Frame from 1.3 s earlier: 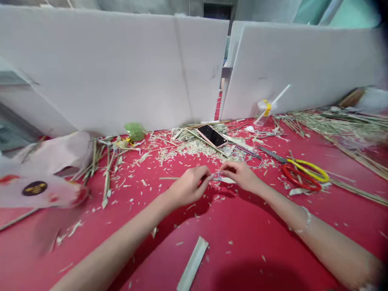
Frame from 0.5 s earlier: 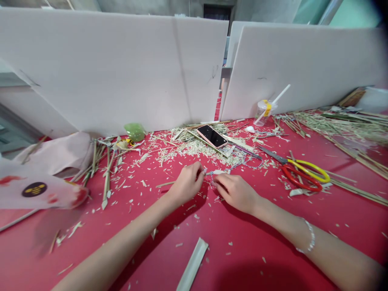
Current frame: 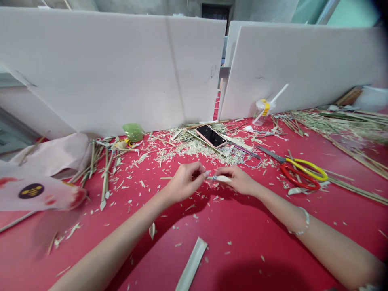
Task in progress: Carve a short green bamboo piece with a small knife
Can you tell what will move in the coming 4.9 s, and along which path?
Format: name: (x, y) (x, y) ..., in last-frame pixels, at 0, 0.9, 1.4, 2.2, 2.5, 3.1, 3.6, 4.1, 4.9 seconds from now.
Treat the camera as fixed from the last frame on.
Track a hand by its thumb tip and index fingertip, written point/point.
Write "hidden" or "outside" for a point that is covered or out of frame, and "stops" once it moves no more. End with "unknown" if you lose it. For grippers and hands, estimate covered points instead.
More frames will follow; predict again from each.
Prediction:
thin bamboo stick with leaf-shaped tip: (197, 179) (195, 186) stops
left hand: (209, 173)/(205, 180) (210, 185)/(211, 189) (210, 187)/(207, 190) (215, 190)/(209, 191) (216, 190)/(210, 191) (212, 188)/(210, 187) (214, 189)/(214, 191) (212, 188)/(212, 191) (212, 188)/(210, 189)
right hand: (213, 180)/(213, 184) (214, 189)/(215, 193) (213, 190)/(213, 193) (218, 184)/(214, 188) (216, 184)/(217, 188) (212, 184)/(216, 189) (211, 179)/(217, 188) (215, 188)/(216, 192) (215, 189)/(215, 192)

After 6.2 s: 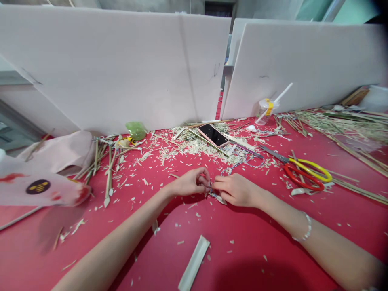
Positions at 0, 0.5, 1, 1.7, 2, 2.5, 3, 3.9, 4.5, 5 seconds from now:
thin bamboo stick with leaf-shaped tip: (198, 188) (198, 188) (199, 188) (199, 188) (198, 188) (199, 187) (199, 189) (199, 189) (190, 200) (196, 210)
left hand: (209, 193)/(208, 182) (210, 192)/(208, 182) (209, 192)/(208, 181) (208, 191)/(207, 178) (207, 186)/(206, 177) (204, 186)/(211, 182) (215, 203)/(220, 205) (216, 202)/(211, 196) (202, 185)/(202, 188) (212, 189)/(198, 186)
right hand: (221, 191)/(216, 194) (220, 191)/(215, 194) (215, 188)/(218, 187) (212, 187)/(212, 189) (214, 196)/(215, 198) (214, 182)/(221, 188) (214, 182)/(219, 186) (215, 183)/(219, 185) (221, 168)/(220, 169) (221, 169)/(223, 170)

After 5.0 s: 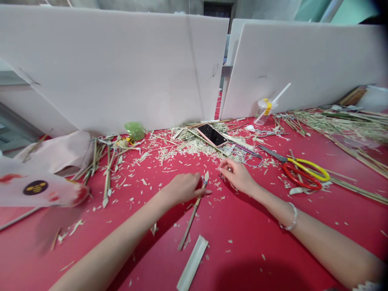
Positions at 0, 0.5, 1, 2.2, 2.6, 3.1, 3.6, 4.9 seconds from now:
thin bamboo stick with leaf-shaped tip: (195, 210) (201, 197) (208, 208) (207, 208) (204, 214) (206, 200) (204, 181) (204, 178)
left hand: (211, 189)/(197, 186) (216, 179)/(204, 184) (217, 192)/(209, 190) (210, 167)/(203, 180) (207, 164)/(204, 178) (206, 159)/(206, 175) (215, 171)/(216, 174) (211, 178)/(212, 183)
right hand: (220, 168)/(222, 170) (213, 168)/(216, 178) (208, 182)/(209, 185) (207, 183)/(219, 189) (210, 184)/(222, 193) (212, 177)/(222, 189) (219, 173)/(221, 183) (221, 171)/(220, 171)

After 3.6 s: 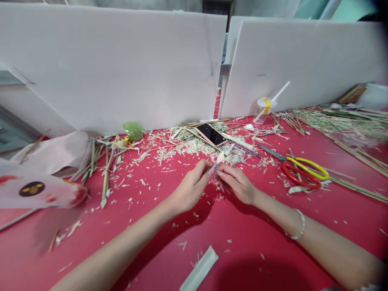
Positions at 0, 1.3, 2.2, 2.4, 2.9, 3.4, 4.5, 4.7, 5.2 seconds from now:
thin bamboo stick with leaf-shaped tip: (203, 181) (203, 178) (203, 178) (202, 178) (197, 181) (195, 183) (196, 182) (200, 183) (203, 183)
left hand: (213, 170)/(215, 174) (210, 177)/(211, 183) (215, 173)/(210, 164) (213, 173)/(213, 172) (209, 177)/(207, 179) (206, 180)/(204, 182) (210, 179)/(208, 180) (215, 177)/(215, 179) (214, 171)/(209, 179)
right hand: (218, 172)/(220, 183) (220, 171)/(219, 170) (219, 173)/(219, 172) (220, 173)/(217, 175) (224, 174)/(219, 178) (213, 174)/(221, 188) (214, 168)/(221, 184) (215, 167)/(222, 180) (216, 170)/(218, 177)

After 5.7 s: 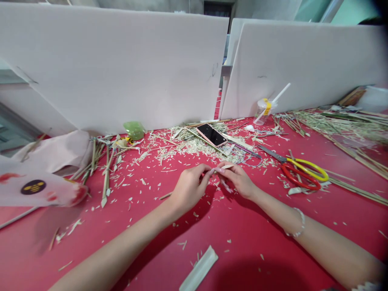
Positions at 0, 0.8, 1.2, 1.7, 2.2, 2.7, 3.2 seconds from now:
thin bamboo stick with leaf-shaped tip: (197, 180) (199, 180) (202, 178) (203, 175) (203, 172) (203, 174) (201, 174)
left hand: (212, 173)/(214, 175) (213, 181)/(216, 176) (214, 174)/(216, 176) (215, 172)/(214, 180) (211, 172)/(212, 172) (216, 177)/(209, 180) (213, 172)/(208, 181)
right hand: (217, 168)/(217, 176) (221, 170)/(221, 173) (217, 167)/(220, 172) (217, 167)/(221, 172) (219, 162)/(222, 168) (215, 165)/(221, 175) (229, 162)/(227, 174)

